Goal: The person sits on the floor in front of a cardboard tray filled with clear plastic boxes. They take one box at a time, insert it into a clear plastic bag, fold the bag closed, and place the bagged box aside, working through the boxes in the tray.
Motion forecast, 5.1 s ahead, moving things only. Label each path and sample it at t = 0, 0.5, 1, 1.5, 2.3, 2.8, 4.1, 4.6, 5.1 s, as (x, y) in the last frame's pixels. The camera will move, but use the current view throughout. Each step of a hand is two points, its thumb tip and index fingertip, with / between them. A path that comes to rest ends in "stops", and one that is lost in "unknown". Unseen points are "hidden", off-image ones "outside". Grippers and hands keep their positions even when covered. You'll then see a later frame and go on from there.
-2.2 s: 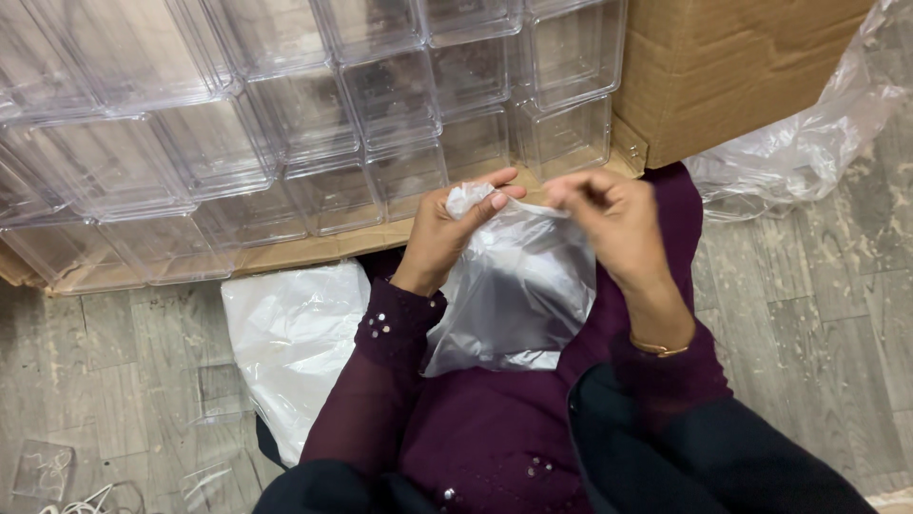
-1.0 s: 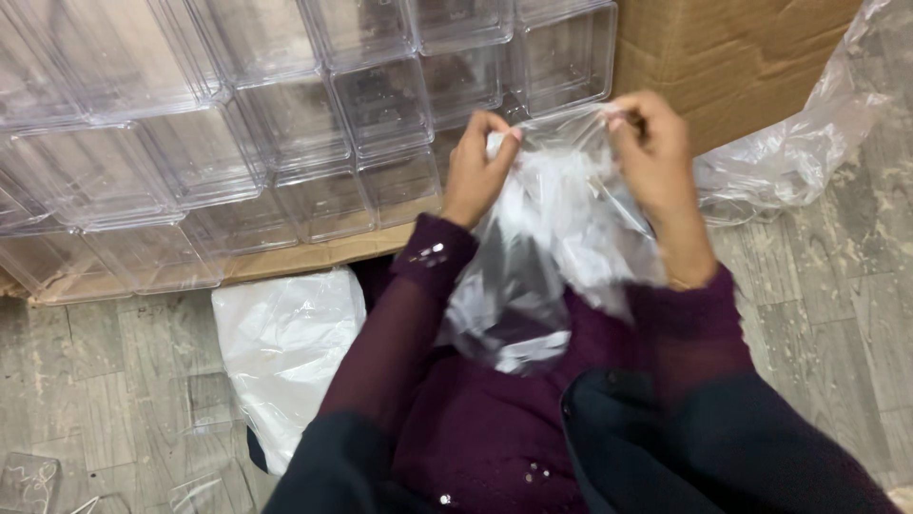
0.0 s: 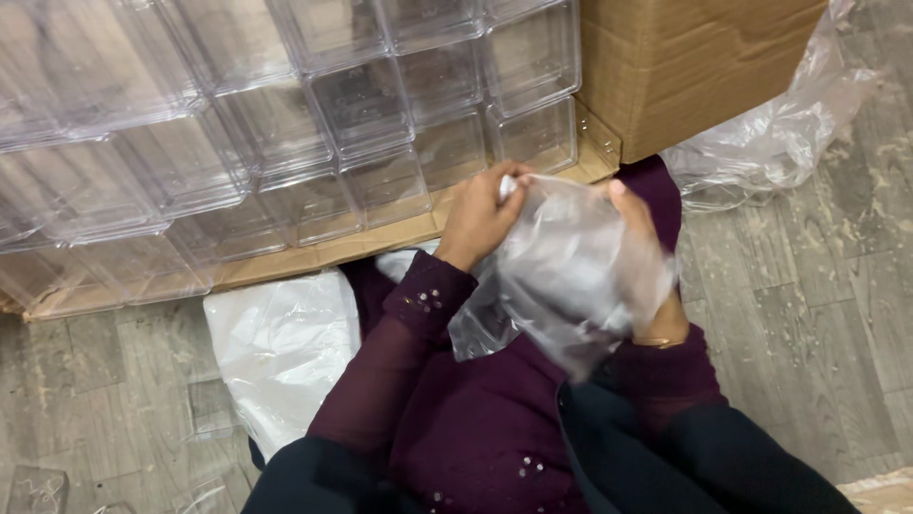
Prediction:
bunch of white plastic bags: (506, 264) (536, 275) (539, 269) (516, 233) (486, 227) (494, 173) (504, 240) (501, 264) (508, 239)
clear plastic bag: (585, 271) (837, 122) (837, 77) stops
clear plastic bag: hidden (615, 272) (574, 292) (548, 262) (523, 270) (535, 137) (561, 190) (587, 243) (588, 270)
left hand: (525, 186)/(530, 177) (568, 205)/(573, 173) (570, 222)/(584, 173) (514, 145)/(524, 152) (470, 128)/(476, 145) (475, 41)/(480, 14) (508, 139)/(508, 125) (521, 171)/(529, 170) (591, 123)/(573, 126)
right hand: (605, 195)/(570, 200) outside/(883, 110) (605, 209)/(595, 196) (568, 149)/(556, 158) (605, 118)/(591, 155) (596, 28)/(588, 4) (611, 114)/(596, 97) (610, 162)/(606, 151) (598, 212)/(557, 187)

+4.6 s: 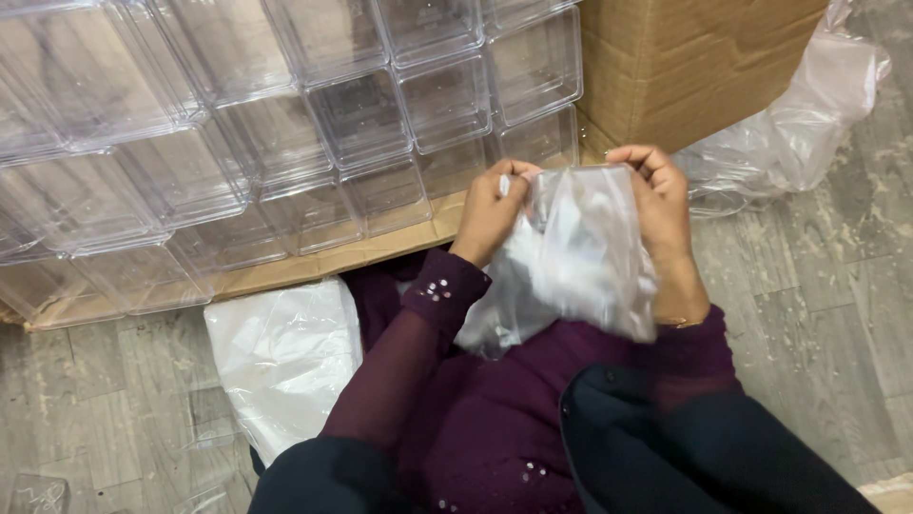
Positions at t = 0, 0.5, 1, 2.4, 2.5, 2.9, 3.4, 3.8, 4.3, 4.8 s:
bunch of white plastic bags: (506, 271) (514, 247) (521, 230) (507, 246) (508, 246) (495, 235) (513, 252) (508, 256) (530, 237) (530, 233)
clear plastic bag: (592, 250) (595, 279) (712, 235) hidden hidden hidden hidden hidden hidden hidden
clear plastic bag: hidden hidden hidden (543, 216) (548, 224) (552, 206) (552, 227) (575, 217) (751, 175) (845, 69)
left hand: (526, 179)/(533, 177) (597, 131)/(579, 135) (519, 129)/(508, 116) (529, 164)/(531, 181) (511, 158)/(511, 182) (492, 148)/(491, 132) (507, 163)/(512, 155) (513, 174)/(509, 174) (555, 153)/(546, 135) (532, 142)/(554, 152)
right hand: (614, 169)/(610, 158) (605, 221)/(563, 195) (788, 216)/(761, 215) (567, 176)/(560, 173) (577, 169)/(563, 181) (590, 119)/(586, 113) (617, 164)/(609, 143) (592, 194)/(591, 181) (818, 160)/(762, 138) (884, 63)/(906, 34)

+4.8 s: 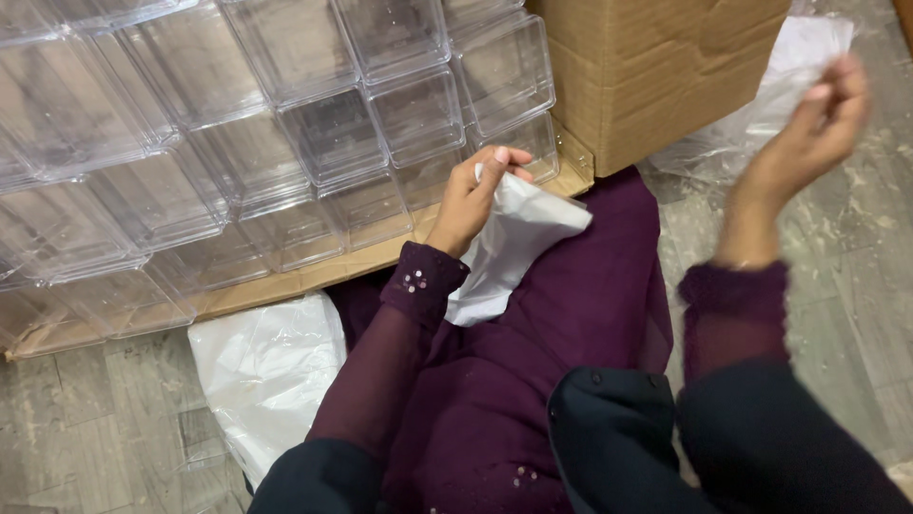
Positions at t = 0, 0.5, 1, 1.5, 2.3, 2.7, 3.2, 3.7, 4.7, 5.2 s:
bunch of white plastic bags: (506, 240) (500, 247) (487, 248) (468, 204) (467, 240) (487, 247) (490, 246) (489, 245) (487, 256) (474, 263)
clear plastic bag: (802, 69) (755, 135) hidden hidden hidden hidden hidden hidden hidden hidden
clear plastic bag: hidden (530, 214) (514, 224) (521, 138) (508, 189) (559, 252) (693, 213) (683, 169) stops
clear plastic bag: hidden hidden hidden hidden hidden hidden hidden hidden (510, 214) (506, 270)
left hand: (502, 151)/(526, 159) (512, 179)/(509, 176) (459, 144)/(468, 165) (449, 71)/(454, 41) (457, 115)/(453, 113) (539, 131)/(522, 113) (506, 134)/(499, 117) (492, 130)/(489, 118) (504, 169)/(500, 175) (479, 164)/(487, 177)
right hand: (837, 61)/(857, 32) (547, 189)/(543, 181) (581, 161)/(563, 190) (552, 52)/(515, 16) (550, 127)/(537, 129) (630, 189)/(595, 200) (686, 229)/(725, 238) (702, 136)/(720, 117) (543, 148)/(541, 144) (533, 152)/(528, 164)

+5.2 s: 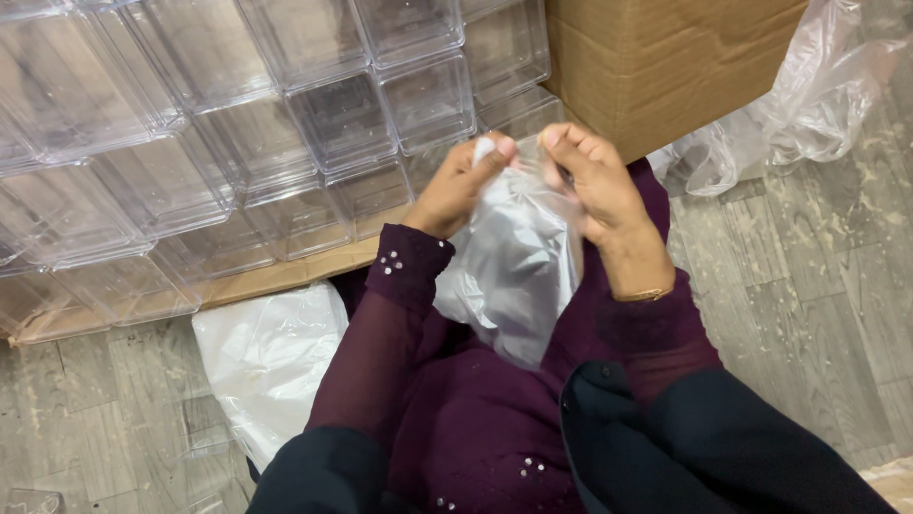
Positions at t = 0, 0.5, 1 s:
bunch of white plastic bags: (492, 250) (495, 227) (497, 241)
clear plastic bag: (525, 257) (529, 198) (554, 234)
left hand: (500, 147)/(507, 162) (480, 143)/(476, 119) (519, 156)/(532, 154)
right hand: (555, 137)/(550, 149) (567, 106)/(538, 78) (613, 168)/(602, 161)

